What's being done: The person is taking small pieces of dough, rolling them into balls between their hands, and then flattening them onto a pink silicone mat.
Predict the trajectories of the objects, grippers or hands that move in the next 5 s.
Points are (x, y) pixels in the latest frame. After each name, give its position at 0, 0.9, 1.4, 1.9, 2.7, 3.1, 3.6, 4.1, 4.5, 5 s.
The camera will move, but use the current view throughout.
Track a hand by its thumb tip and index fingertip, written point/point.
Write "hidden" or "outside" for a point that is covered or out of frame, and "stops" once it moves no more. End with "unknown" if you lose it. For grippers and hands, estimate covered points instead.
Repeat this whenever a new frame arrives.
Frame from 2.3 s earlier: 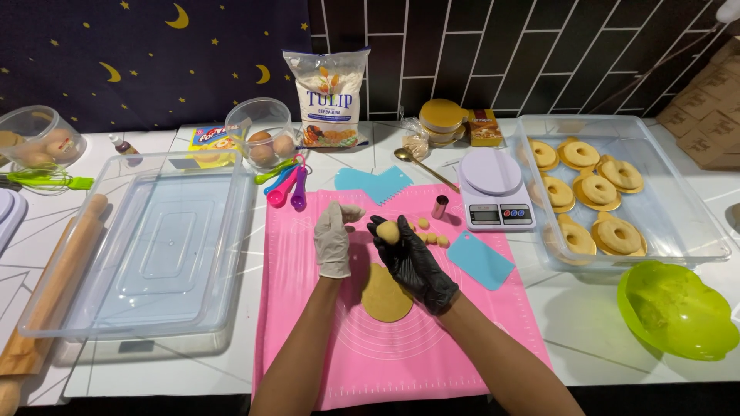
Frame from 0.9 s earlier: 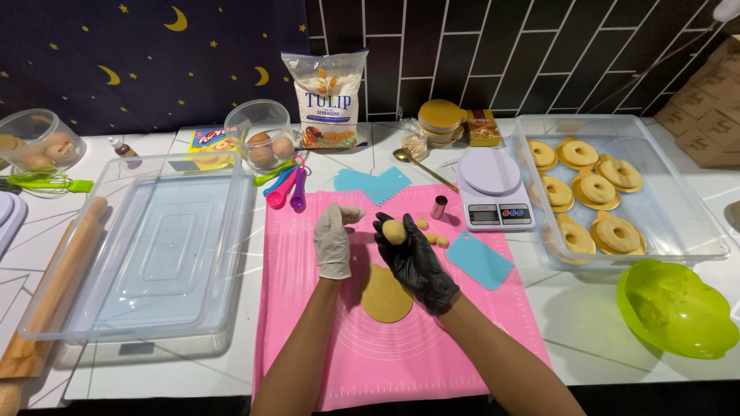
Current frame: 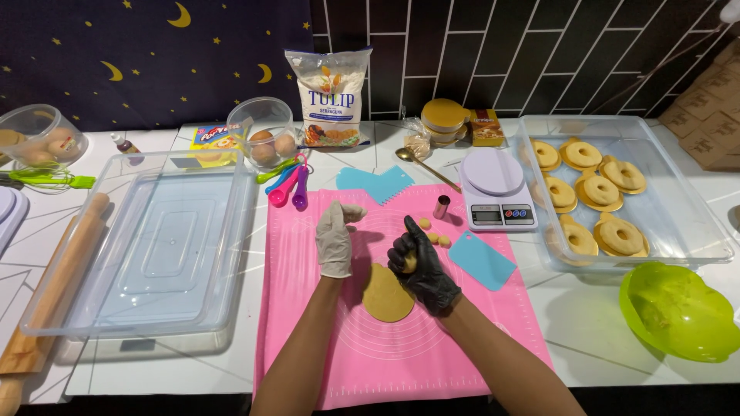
large yellow dough ball: (408, 262) (392, 239) (399, 249) (407, 263) (385, 237) (404, 261) (409, 259) (409, 244) (387, 237) (403, 251)
right hand: (407, 218)/(405, 242) (395, 223)/(380, 216) (405, 222)/(393, 225) (406, 219)/(404, 242) (396, 222)/(375, 220) (405, 219)/(401, 239) (412, 218)/(410, 239) (421, 214)/(399, 219) (406, 217)/(386, 210) (411, 217)/(405, 232)

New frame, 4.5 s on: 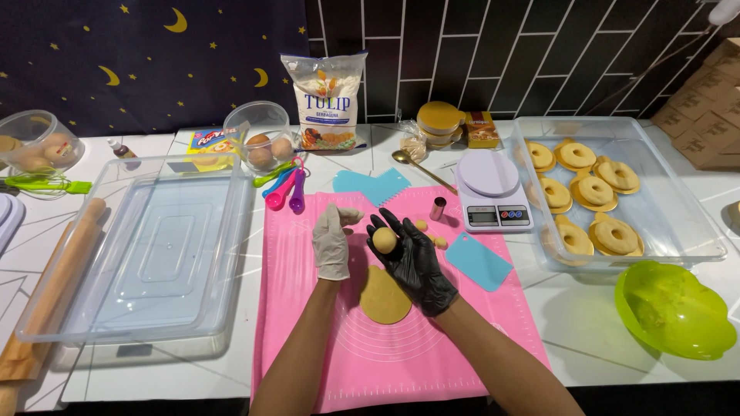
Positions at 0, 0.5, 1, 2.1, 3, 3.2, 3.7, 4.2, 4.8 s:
large yellow dough ball: (384, 239) (400, 253) (407, 259) (404, 256) (400, 246) (391, 248) (395, 253) (402, 258) (399, 247)
right hand: (403, 220)/(383, 213) (408, 219)/(402, 234) (409, 220)/(406, 240) (405, 218)/(398, 235) (407, 219)/(387, 225) (399, 220)/(383, 219) (403, 218)/(397, 234) (400, 222)/(392, 235) (396, 224)/(385, 228)

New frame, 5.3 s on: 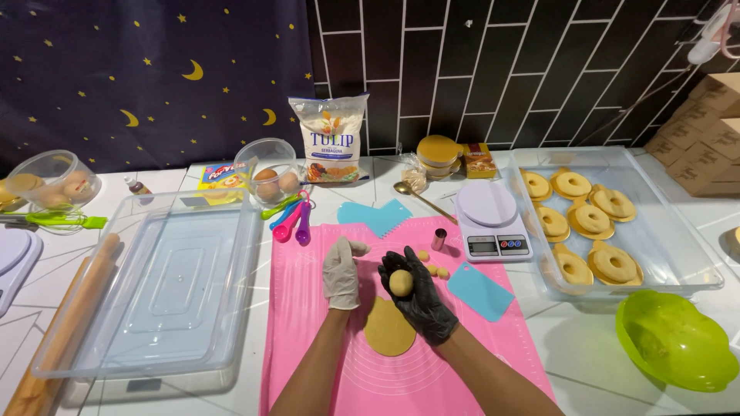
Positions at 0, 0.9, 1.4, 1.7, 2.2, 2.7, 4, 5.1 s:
large yellow dough ball: (401, 282) (379, 276) (382, 278) (399, 292) (396, 290) (398, 287) (383, 273) (411, 254)
right hand: (405, 251)/(391, 259) (386, 261)/(373, 255) (385, 265)/(372, 255) (393, 254)/(396, 271) (397, 257)/(386, 267) (395, 252)/(386, 264) (383, 255)/(370, 254) (413, 241)/(400, 236)

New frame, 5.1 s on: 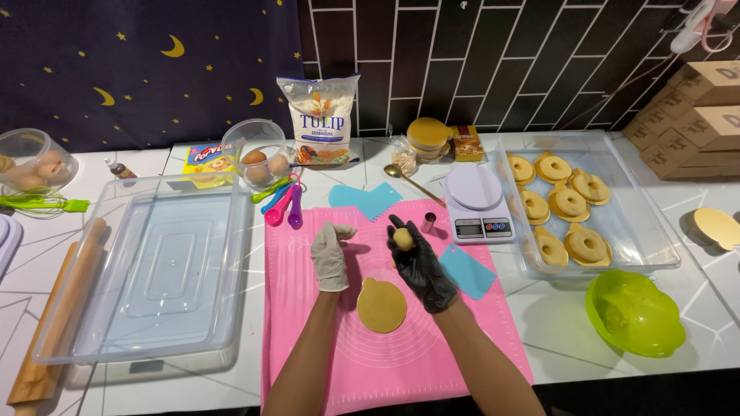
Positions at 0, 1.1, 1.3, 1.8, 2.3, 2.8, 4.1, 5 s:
large yellow dough ball: (404, 238) (382, 256) (394, 267) (391, 272) (385, 263) (393, 271) (380, 264) (397, 285)
right hand: (406, 226)/(393, 220) (388, 244)/(373, 237) (396, 238)/(378, 244) (392, 239)/(380, 249) (392, 241)/(367, 245) (387, 245)/(380, 252) (397, 240)/(375, 242) (398, 243)/(401, 269)

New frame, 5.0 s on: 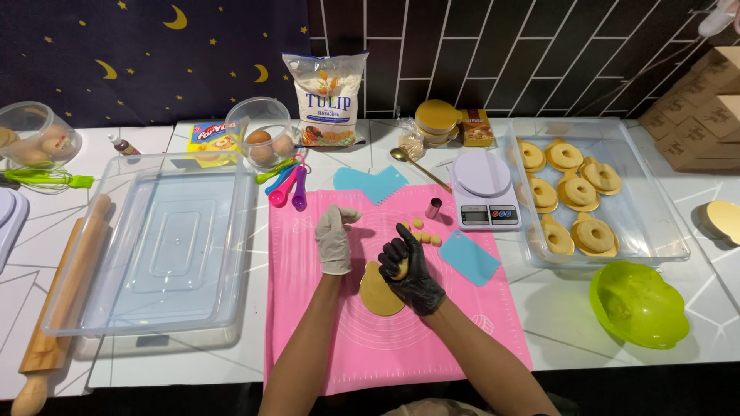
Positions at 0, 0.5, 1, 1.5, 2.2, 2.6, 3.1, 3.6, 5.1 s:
large yellow dough ball: (400, 268) (381, 251) (388, 254) (395, 265) (389, 254) (402, 261) (400, 271) (397, 261) (377, 250)
right hand: (402, 226)/(405, 252) (391, 227)/(373, 229) (391, 229)/(373, 228) (396, 230)/(397, 245) (396, 226)/(383, 232) (397, 228)/(397, 247) (395, 231)/(400, 252) (397, 228)/(384, 239) (384, 237)/(368, 227)

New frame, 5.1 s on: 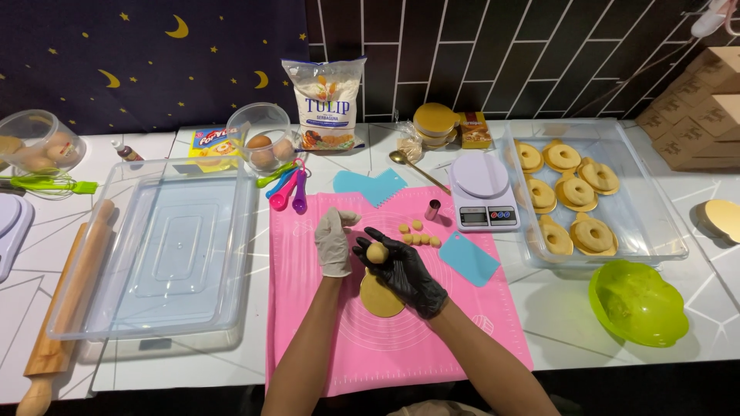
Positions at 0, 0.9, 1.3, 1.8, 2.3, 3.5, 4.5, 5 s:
large yellow dough ball: (377, 252) (381, 256) (398, 273) (393, 263) (384, 261) (397, 253) (384, 249) (378, 252)
right hand: (383, 239)/(367, 229) (393, 229)/(371, 229) (395, 231)/(394, 248) (390, 233)/(378, 242) (392, 232)/(380, 240) (401, 226)/(376, 234) (388, 228)/(366, 233) (396, 226)/(366, 230)

